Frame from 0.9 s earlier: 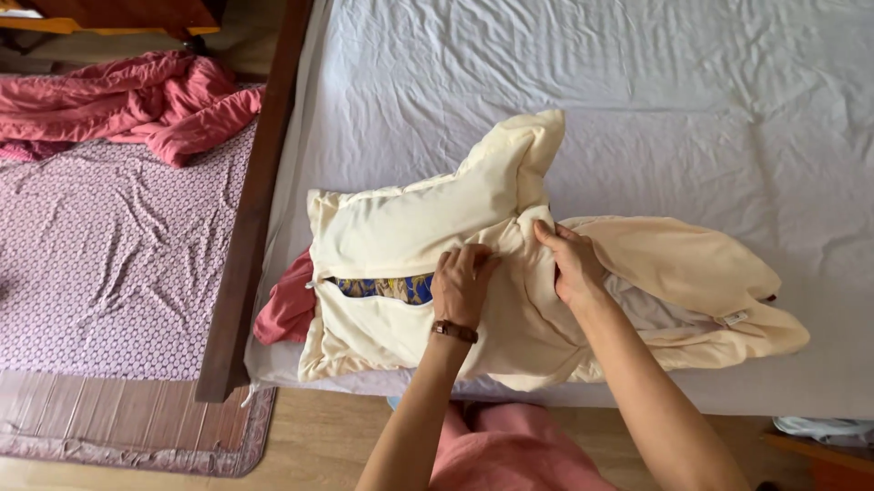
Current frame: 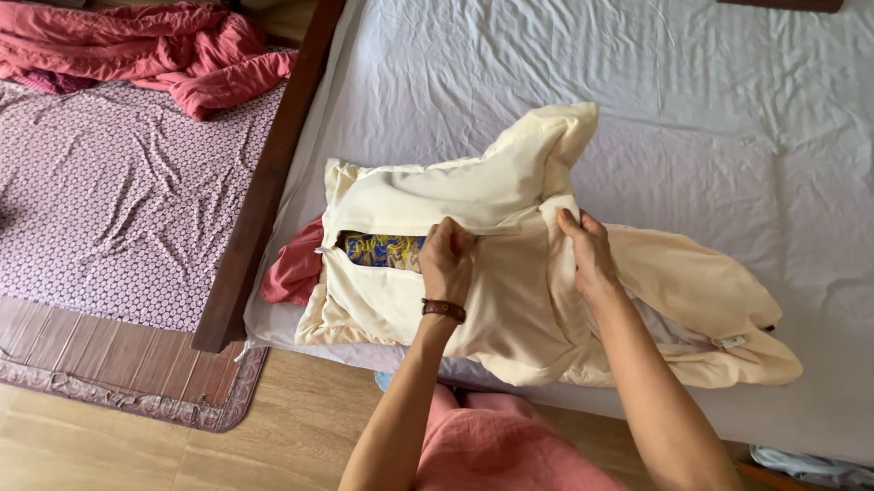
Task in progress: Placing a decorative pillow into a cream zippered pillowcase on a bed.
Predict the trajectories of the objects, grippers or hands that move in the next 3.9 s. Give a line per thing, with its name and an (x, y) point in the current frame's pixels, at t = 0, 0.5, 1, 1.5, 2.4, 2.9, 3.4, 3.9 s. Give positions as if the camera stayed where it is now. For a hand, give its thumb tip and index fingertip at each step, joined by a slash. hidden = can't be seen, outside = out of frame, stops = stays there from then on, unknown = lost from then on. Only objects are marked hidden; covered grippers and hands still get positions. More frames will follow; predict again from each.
pillow in cream zippered pillowcase: (448, 252) (438, 262) (428, 269) (433, 271) (389, 263) (400, 265) (423, 275) (433, 290)
left hand: (463, 247)/(458, 244) (483, 263)/(467, 260) (469, 259)/(463, 261) (395, 278)/(392, 276) (358, 271)/(357, 269) (313, 258)/(314, 251) (328, 276)/(330, 268) (360, 243)/(328, 247)
right hand: (561, 213)/(551, 211) (500, 254)/(499, 238) (502, 251)/(512, 249) (542, 254)/(549, 256) (444, 277)/(453, 270) (451, 283)/(451, 279) (548, 303)/(554, 288) (533, 275)/(565, 277)

